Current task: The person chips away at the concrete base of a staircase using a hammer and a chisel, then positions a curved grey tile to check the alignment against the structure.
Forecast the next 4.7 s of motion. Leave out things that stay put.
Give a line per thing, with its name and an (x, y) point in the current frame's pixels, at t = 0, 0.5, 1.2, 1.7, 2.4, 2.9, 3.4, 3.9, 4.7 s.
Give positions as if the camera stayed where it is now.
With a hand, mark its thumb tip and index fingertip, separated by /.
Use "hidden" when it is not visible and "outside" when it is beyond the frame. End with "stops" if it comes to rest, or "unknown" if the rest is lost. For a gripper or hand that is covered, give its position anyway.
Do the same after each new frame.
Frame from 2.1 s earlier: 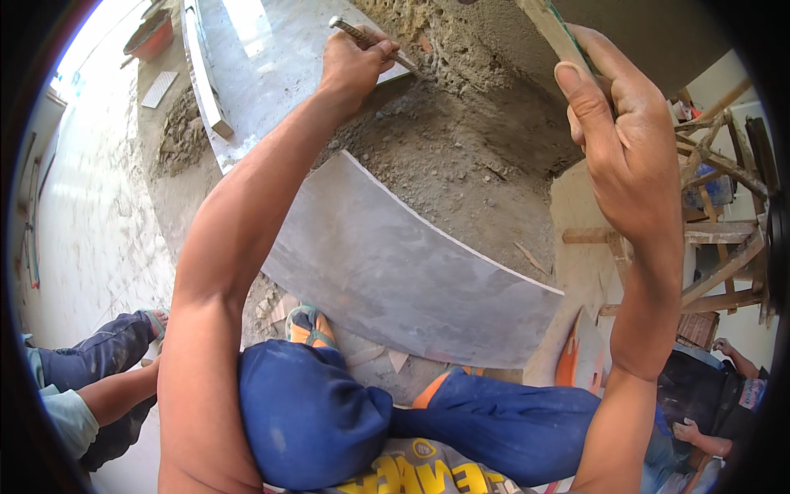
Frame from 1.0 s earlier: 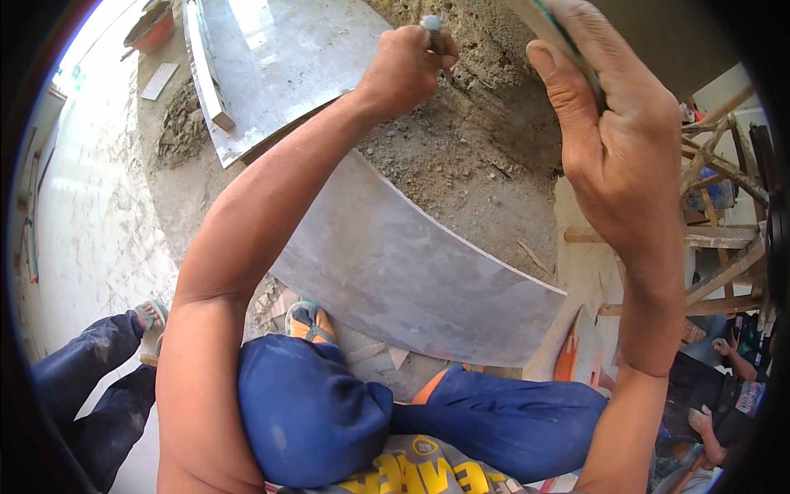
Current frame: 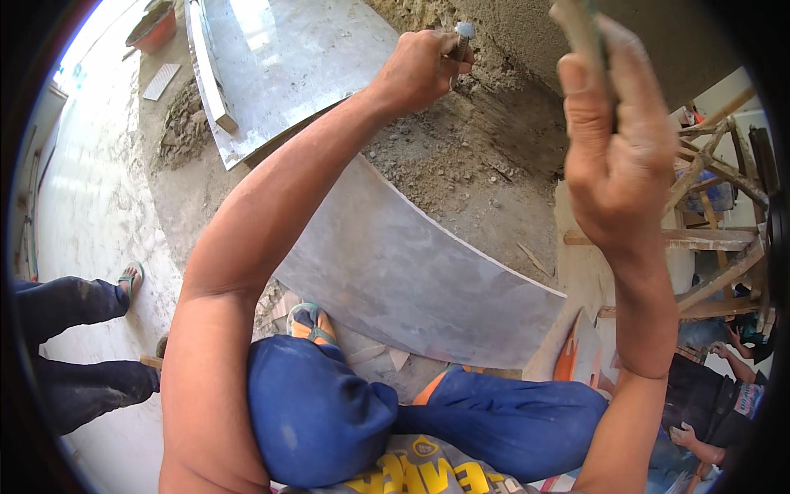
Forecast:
claw hammer with wooden handle: (583, 37) (534, 41) (549, 41) (541, 37) (607, 100) (607, 96) (533, 67) (577, 52) (564, 58)
metal chisel: (459, 52) (472, 49) (458, 54) (456, 55) (398, 38) (451, 60) (456, 52) stops
left hand: (464, 62)/(464, 60) (470, 64)/(470, 61) (466, 69)/(464, 65) (461, 69)/(454, 68) (410, 46)/(415, 47) (454, 63)/(463, 59) (463, 61)/(460, 66) (466, 62)/(466, 64) (467, 66)/(466, 61)
right hand: (548, 68)/(547, 29) (545, 74)/(544, 42) (536, 75)/(545, 81) (529, 71)/(543, 79) (602, 138)/(593, 142) (603, 148)/(605, 133) (559, 108)/(573, 92) (559, 98)/(578, 89) (558, 110)/(574, 102)

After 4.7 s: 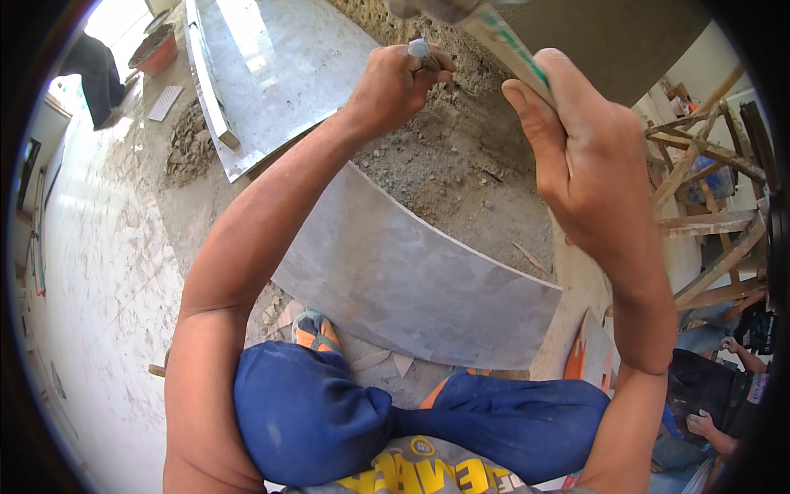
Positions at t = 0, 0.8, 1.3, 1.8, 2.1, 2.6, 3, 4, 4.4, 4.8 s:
claw hammer with wooden handle: (512, 49) (516, 52) (574, 68) (560, 69) (530, 100) (583, 104) (533, 100) (560, 83) (465, 5) (499, 7)
metal chisel: (432, 63) (434, 64) (416, 50) (438, 52) (455, 69) (461, 71) (459, 75) (408, 50) stops
left hand: (444, 74)/(443, 69) (443, 75)/(446, 70) (429, 54)/(433, 56) (445, 68)/(448, 62) (463, 76)/(457, 75) (458, 80)/(450, 80) (459, 84)/(463, 79) (417, 54)/(419, 49) (424, 50)/(424, 49) (417, 47)/(420, 47)
right hand: (511, 97)/(530, 89) (502, 94)/(528, 93) (568, 100)/(581, 124) (564, 121)/(565, 122) (534, 135)/(550, 133) (559, 132)/(579, 135) (544, 136)/(560, 134) (557, 126)/(554, 132) (482, 25)/(500, 33) (462, 1)/(494, 23)

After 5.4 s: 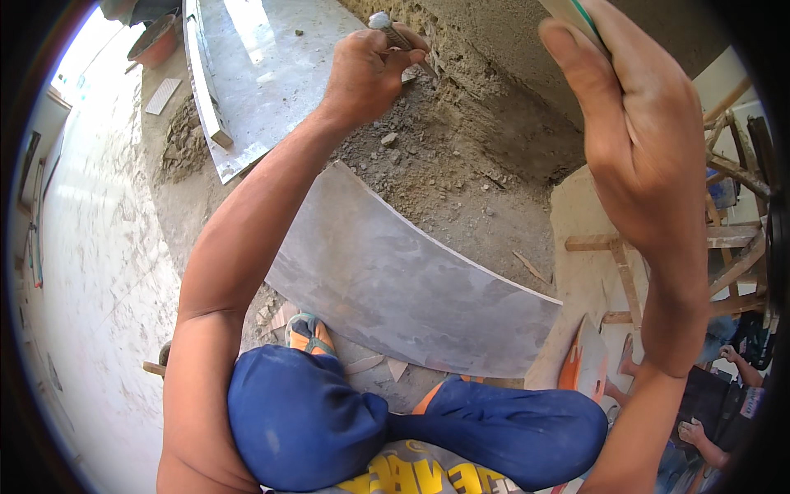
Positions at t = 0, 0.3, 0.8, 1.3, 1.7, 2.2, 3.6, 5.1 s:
claw hammer with wooden handle: (573, 17) (583, 96) (433, 152) (447, 141) (444, 162) (450, 196) (622, 193) (545, 276)
metal chisel: (406, 46) (402, 54) (407, 82) (409, 85) (402, 81) (402, 80) (434, 106) (476, 143)
left hand: (418, 55)/(420, 53) (418, 65)/(427, 57) (421, 85)/(429, 83) (419, 89)/(435, 83) (419, 87)/(432, 80) (414, 81)/(434, 75) (459, 110)/(470, 102) (461, 147)/(483, 139)
right hand: (548, 29)/(553, 13) (572, 137)/(575, 130) (480, 175)/(489, 171) (489, 162)/(495, 160) (480, 186)/(491, 178) (484, 214)/(485, 197) (600, 216)/(604, 193) (551, 265)/(568, 257)

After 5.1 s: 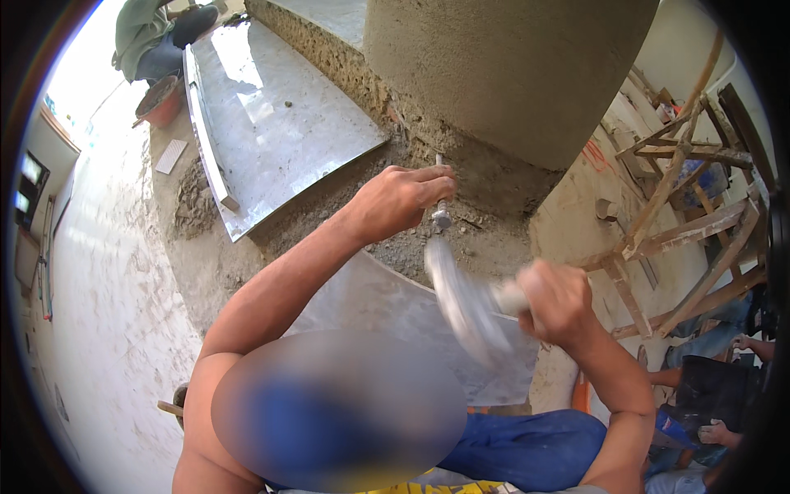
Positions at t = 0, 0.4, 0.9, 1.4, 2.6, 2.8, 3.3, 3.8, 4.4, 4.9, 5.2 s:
claw hammer with wooden handle: (506, 299) (532, 256) (611, 246) (543, 228) (603, 204) (577, 197) (604, 158) (599, 122) (496, 170) (555, 135) (513, 152)
metal chisel: (441, 194) (450, 179) (457, 170) (456, 167) (437, 148) (404, 127) (421, 127) (431, 132) (426, 144) (435, 144) (433, 144)
left hand: (429, 200)/(446, 190) (436, 183)/(464, 172) (441, 170)/(461, 168) (447, 168)/(467, 163) (435, 158)/(445, 153) (413, 144)/(419, 142) (428, 139)/(436, 138) (437, 140)/(445, 139) (434, 154)/(444, 152) stops
right hand: (513, 289)/(523, 279) (529, 262)/(537, 251) (556, 258)/(558, 241) (537, 239)/(539, 220) (558, 234)/(562, 230) (569, 237)/(564, 235) (586, 226)/(564, 222) (549, 184)/(557, 182) (514, 216)/(525, 201) (537, 200)/(552, 193) (524, 204)/(538, 195)

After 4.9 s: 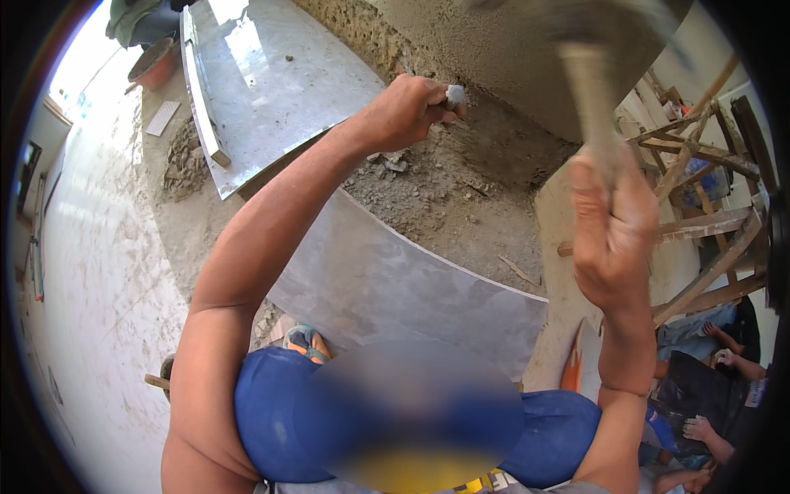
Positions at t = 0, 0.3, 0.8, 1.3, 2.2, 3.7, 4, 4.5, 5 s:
claw hammer with wooden handle: (592, 99) (542, 112) (641, 120) (523, 138) (542, 104) (528, 118) (652, 120) (524, 115) (579, 89)
right hand: (571, 163)/(584, 159) (552, 168)/(565, 160) (574, 169)/(583, 169) (542, 167)/(552, 171) (547, 153)/(554, 158) (554, 145)/(558, 154) (584, 147)/(580, 161) (534, 148)/(545, 163) (561, 137)/(565, 152)

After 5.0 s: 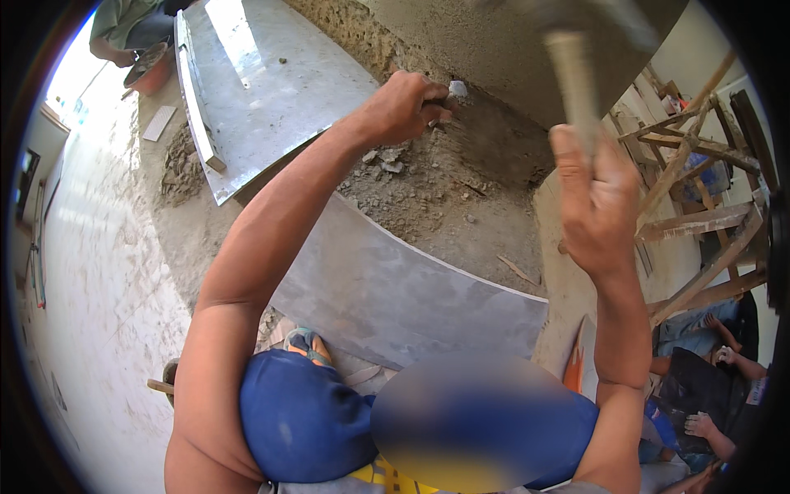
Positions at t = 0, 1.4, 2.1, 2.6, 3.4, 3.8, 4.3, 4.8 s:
claw hammer with wooden handle: (576, 86) (551, 119) (527, 107) (509, 113) (476, 189) (450, 208) (439, 197) (470, 221)
metal chisel: (449, 96) (400, 84) (415, 85) (420, 92) (374, 107) (361, 109) (335, 103) (375, 119)
left hand: (447, 115)/(445, 104) (414, 98)/(420, 94) (421, 99)/(428, 94) (427, 103)/(436, 97) (421, 125)/(419, 124) (382, 115)/(376, 118) (357, 111)/(347, 113) (392, 118)/(396, 117)
right hand: (558, 137)/(563, 151) (567, 168)/(574, 183) (544, 155)/(560, 164) (525, 154)/(545, 159) (494, 218)/(500, 219) (459, 231)/(467, 237) (449, 223)/(455, 228) (479, 239)/(489, 246)

